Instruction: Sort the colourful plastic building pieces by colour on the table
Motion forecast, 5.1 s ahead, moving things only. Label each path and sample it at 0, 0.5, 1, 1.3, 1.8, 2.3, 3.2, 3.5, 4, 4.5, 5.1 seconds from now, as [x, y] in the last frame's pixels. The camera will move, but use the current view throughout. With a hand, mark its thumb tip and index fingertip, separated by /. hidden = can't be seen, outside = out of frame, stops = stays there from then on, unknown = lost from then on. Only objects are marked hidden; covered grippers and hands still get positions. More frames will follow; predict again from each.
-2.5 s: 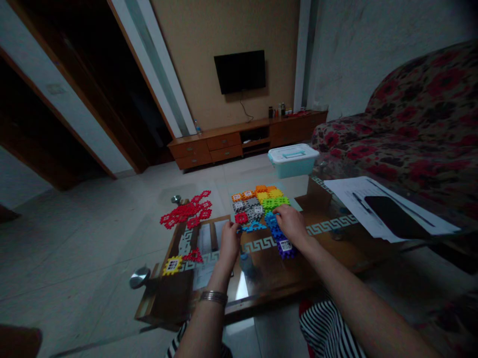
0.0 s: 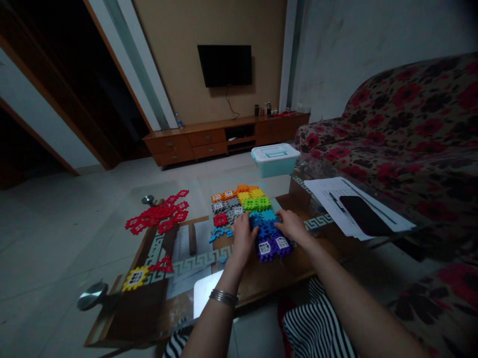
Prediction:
red triangular pieces: [162, 266] [162, 266] [162, 266] [162, 266] [158, 274] [172, 272] [194, 269] [182, 277] [183, 270] [177, 276] [193, 283]
left hand: [255, 228]/[251, 213] [257, 238]/[257, 224] [254, 242]/[254, 232] [208, 250]/[214, 241] [143, 293]/[151, 275] [131, 283]/[137, 272] [186, 280]/[195, 264] [178, 283]/[180, 275] [164, 278]/[173, 269] [158, 285]/[168, 274] [173, 296]/[182, 283]
right hand: [277, 224]/[276, 217] [279, 224]/[274, 216] [276, 221]/[275, 217] [252, 224]/[248, 223] [170, 289]/[156, 277] [184, 266]/[183, 265] [197, 269]/[192, 269] [190, 276]/[188, 278] [179, 226]/[176, 222] [152, 226]/[155, 223] [202, 240]/[186, 235]

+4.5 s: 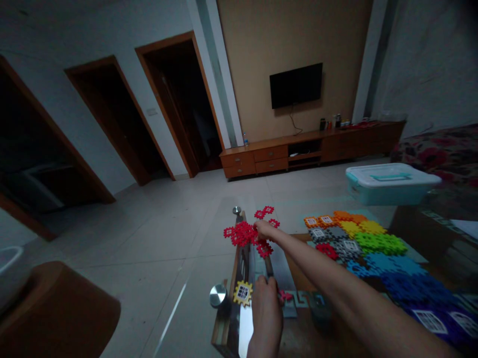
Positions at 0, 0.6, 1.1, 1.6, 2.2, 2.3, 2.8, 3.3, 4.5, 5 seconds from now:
red triangular pieces: [285, 296] [310, 316] [346, 306] [345, 307] [371, 296] [368, 287] stops
left hand: [275, 301]/[280, 291] [298, 324]/[303, 311] [343, 316]/[339, 287] [333, 335]/[334, 306] [356, 296]/[363, 293] [358, 291]/[366, 286] [298, 268]/[303, 259] unknown
right hand: [253, 233]/[253, 231] [324, 268]/[304, 256] [359, 294]/[332, 274] [355, 305]/[329, 289] [381, 263]/[365, 240] [392, 263]/[373, 243] [356, 281]/[335, 267] [279, 279]/[270, 257] [320, 258]/[310, 245] [315, 269]/[305, 258]

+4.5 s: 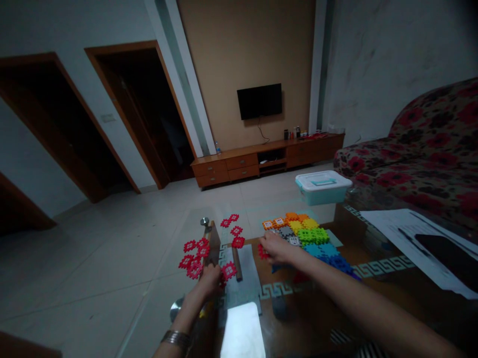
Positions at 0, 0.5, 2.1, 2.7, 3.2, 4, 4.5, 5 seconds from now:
red triangular pieces: [300, 277] [300, 277] [300, 277] [310, 272] [314, 278] [320, 288] [317, 288] [313, 287]
red square piece: [229, 271] [229, 271] [229, 271] [229, 271] [229, 271] [229, 271] [251, 290] [274, 311]
red square piece: hidden [241, 286] [242, 306] [238, 309] [238, 309] [238, 309] [238, 309] [251, 293]
light blue triangular piece: hidden hidden [268, 288] [299, 260] [294, 271] [308, 256] hidden hidden
left hand: [218, 292]/[222, 279] [235, 301]/[240, 283] [235, 327]/[238, 302] [302, 277]/[306, 274] unknown
right hand: [270, 258]/[263, 248] [266, 268]/[259, 260] [277, 289]/[272, 284] [312, 252]/[307, 251] [307, 277]/[300, 275] [316, 256]/[310, 256] [290, 285]/[282, 285] [280, 325]/[268, 297]

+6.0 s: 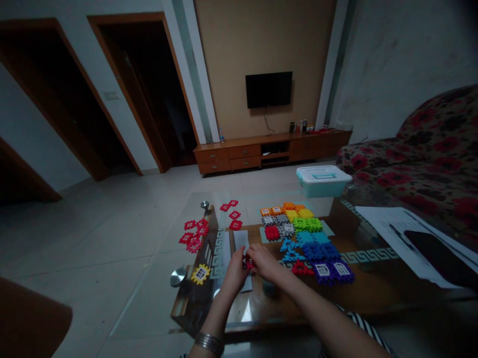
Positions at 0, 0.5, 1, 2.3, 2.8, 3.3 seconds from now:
red square piece: [250, 264] [269, 252] [274, 251] hidden hidden hidden
red square piece: [246, 262] [267, 253] [273, 254] hidden hidden hidden
red square piece: [235, 225] [235, 225] [235, 225] [231, 234] [239, 236] [247, 239]
left hand: [247, 270]/[248, 248] [264, 265]/[267, 247] [269, 249]/[266, 243] [218, 259]/[219, 250] [221, 258]/[225, 254] [224, 257]/[225, 252]
right hand: [254, 269]/[247, 259] [270, 248]/[268, 245] [279, 242]/[275, 238] [233, 238]/[230, 234] unknown

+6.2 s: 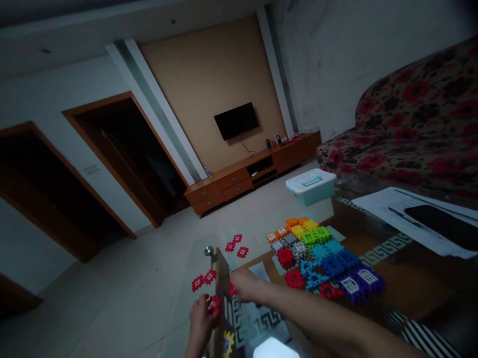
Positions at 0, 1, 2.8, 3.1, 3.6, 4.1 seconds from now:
red square piece: [232, 288] [301, 248] hidden hidden hidden hidden
red square piece: [213, 304] [296, 275] hidden hidden hidden hidden
red square piece: hidden [218, 314] [217, 313] [218, 313] [244, 297] [289, 265]
red square piece: [243, 252] [243, 252] [243, 252] [254, 251] [273, 250] [284, 253]
left hand: [216, 309]/[216, 297] [293, 286]/[292, 270] [221, 323]/[218, 313] [219, 322]/[216, 313] [244, 309]/[241, 293] [288, 285]/[285, 264]
right hand: [239, 297]/[231, 291] [309, 257]/[295, 239] [252, 267]/[246, 257] [240, 257]/[238, 254] [281, 259]/[270, 250] [288, 250]/[273, 242]

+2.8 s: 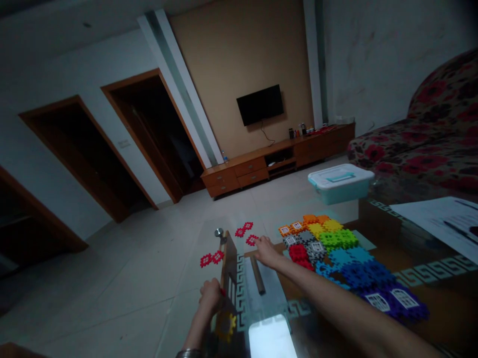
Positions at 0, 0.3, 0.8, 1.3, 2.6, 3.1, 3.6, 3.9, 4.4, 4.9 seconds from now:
red square piece: [221, 292] [222, 292] [249, 284] [303, 263] hidden hidden hidden hidden hidden hidden
red square piece: [252, 240] [264, 241] [285, 243] [297, 249] hidden hidden hidden hidden hidden hidden
red square piece: [240, 232] [240, 232] [240, 232] [240, 232] [245, 244] [280, 312] [286, 323] [295, 343] [285, 334] [289, 338]
red square piece: [247, 226] [247, 226] [247, 226] [247, 226] [256, 238] [272, 271] [300, 331] [309, 351] [317, 323] [290, 323]
red square piece: [206, 260] [206, 260] [206, 260] [206, 260] [217, 267] [234, 287] stops
red square piece: [217, 257] [217, 257] [217, 257] [217, 257] [230, 261] [253, 286] stops
left hand: [224, 302]/[221, 292] [222, 300]/[220, 291] [248, 295]/[246, 279] [298, 284]/[297, 261] [235, 276]/[234, 261] [276, 330]/[271, 297] [282, 340]/[284, 316] outside/[294, 335] [286, 351]/[284, 326] outside/[279, 304]
right hand: [260, 256]/[255, 245] [249, 244]/[247, 241] [293, 255]/[281, 243] [303, 247]/[287, 235] [249, 251]/[244, 246] [309, 339]/[285, 307] [316, 347]/[297, 318] outside/[310, 346] [322, 335]/[311, 320] [291, 323]/[285, 312]

